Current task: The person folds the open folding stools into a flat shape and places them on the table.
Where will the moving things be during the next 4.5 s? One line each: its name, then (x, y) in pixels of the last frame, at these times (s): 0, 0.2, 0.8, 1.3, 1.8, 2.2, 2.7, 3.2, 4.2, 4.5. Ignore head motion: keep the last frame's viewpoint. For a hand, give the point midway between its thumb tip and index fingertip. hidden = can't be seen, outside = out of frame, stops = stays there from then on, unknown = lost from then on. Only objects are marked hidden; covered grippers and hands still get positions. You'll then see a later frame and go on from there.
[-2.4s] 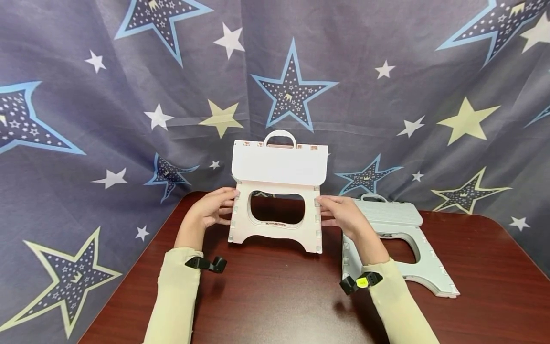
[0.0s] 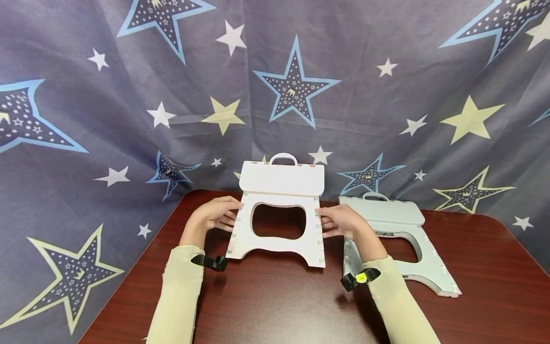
pink and white folding stool: (279, 207) (280, 209) (280, 215) (280, 217) (279, 218) (279, 220) stops
left hand: (237, 206) (237, 207) (238, 213) (238, 214) (238, 216) (238, 217) (238, 218) (238, 219) stops
right hand: (308, 213) (307, 215) (306, 220) (307, 223) (307, 226) stops

